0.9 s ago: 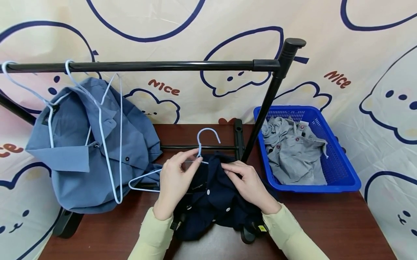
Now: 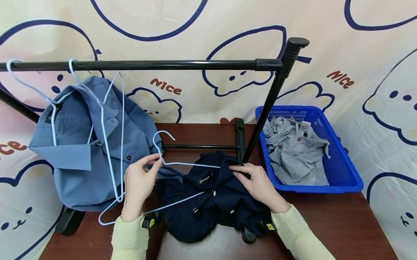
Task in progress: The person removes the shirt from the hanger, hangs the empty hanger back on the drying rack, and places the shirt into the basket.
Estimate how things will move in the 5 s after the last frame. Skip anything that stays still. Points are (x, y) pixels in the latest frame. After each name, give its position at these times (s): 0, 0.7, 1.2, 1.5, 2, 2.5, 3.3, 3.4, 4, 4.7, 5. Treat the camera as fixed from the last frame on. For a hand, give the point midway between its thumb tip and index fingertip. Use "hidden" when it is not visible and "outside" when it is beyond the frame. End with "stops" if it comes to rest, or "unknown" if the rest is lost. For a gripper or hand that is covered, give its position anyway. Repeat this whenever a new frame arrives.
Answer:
light blue wire hanger: (165, 184) (135, 186) (124, 184) (122, 183) (120, 183) (113, 179) (88, 167) (82, 164) (71, 140) (75, 125) (96, 123)
left hand: (156, 156) (123, 160) (109, 161) (106, 161) (102, 162) (92, 158) (50, 145) (44, 142) (25, 104) (35, 91) (61, 90)
right hand: (227, 171) (224, 191) (228, 180) (230, 146) (232, 96) (224, 64) (215, 60) (215, 59) unknown

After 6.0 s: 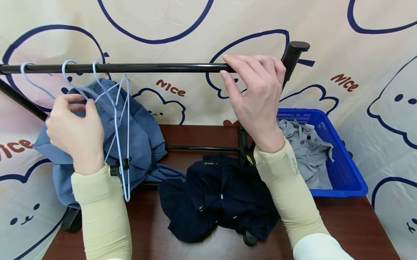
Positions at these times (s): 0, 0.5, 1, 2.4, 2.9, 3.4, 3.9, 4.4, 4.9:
navy button shirt: (219, 198) (219, 198) (219, 198) (219, 198) (221, 196) (226, 195) (227, 188) (232, 191) (232, 192)
left hand: (77, 94) (102, 102) (131, 115) (177, 166) (198, 194) (212, 189) (215, 164) (227, 176) (226, 175)

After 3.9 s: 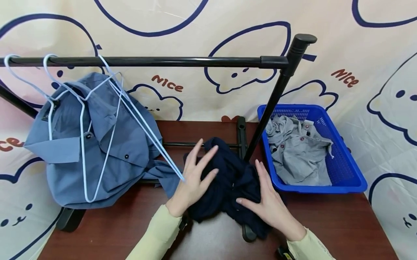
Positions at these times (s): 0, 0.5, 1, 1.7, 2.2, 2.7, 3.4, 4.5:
navy button shirt: (227, 186) (231, 189) (231, 190) (267, 166) (331, 138) (304, 148) (303, 149) (299, 147)
left hand: (214, 161) (225, 173) (224, 172) (257, 163) (304, 147) (294, 147) (291, 156) (288, 162)
right hand: (243, 180) (234, 188) (237, 181) (277, 160) (351, 131) (328, 141) (303, 140) (294, 150)

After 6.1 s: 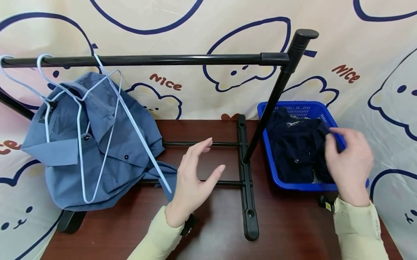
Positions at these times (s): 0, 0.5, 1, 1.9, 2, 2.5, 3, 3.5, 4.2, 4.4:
slate blue collared shirt: (93, 142) (93, 142) (93, 142) (93, 142) (93, 142) (93, 142) (93, 142) (93, 142) (100, 142) (103, 140)
light blue wire hanger: (57, 116) (57, 116) (57, 116) (57, 116) (57, 116) (57, 116) (57, 116) (57, 116) (63, 114) (66, 112)
left hand: (214, 153) (189, 154) (176, 155) (144, 158) (125, 162) (55, 169) unknown
right hand: (323, 131) (302, 117) (219, 65) (203, 53) stops

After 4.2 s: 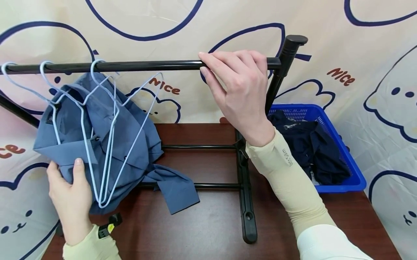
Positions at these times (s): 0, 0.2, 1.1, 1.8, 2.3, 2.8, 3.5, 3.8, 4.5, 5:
slate blue collared shirt: (99, 144) (102, 143) (107, 145) (111, 146) (139, 166) (148, 161) (160, 159) (175, 163) (187, 178) (196, 191)
light blue wire hanger: (64, 118) (66, 116) (71, 127) (75, 134) (130, 150) (141, 150) (153, 147) (165, 147) (180, 162) (191, 172)
right hand: (197, 59) (197, 59) (197, 59) (197, 59) (197, 59) (198, 60) (197, 59) (197, 59) (199, 66) (234, 153)

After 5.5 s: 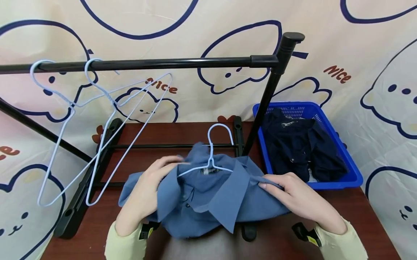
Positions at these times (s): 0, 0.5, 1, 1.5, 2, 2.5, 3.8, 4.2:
slate blue collared shirt: (208, 194) (213, 190) (218, 190) (215, 192) (224, 190) (224, 187) (229, 184) (234, 186)
light blue wire hanger: (210, 177) (217, 170) (220, 170) (232, 173) (241, 176) (250, 173) (255, 167) (257, 163)
left hand: (179, 172) (176, 164) (177, 163) (192, 168) (208, 173) (196, 166) (173, 156) (187, 161)
right hand: (255, 186) (259, 175) (263, 172) (252, 171) (254, 176) (263, 174) (282, 173) (289, 169)

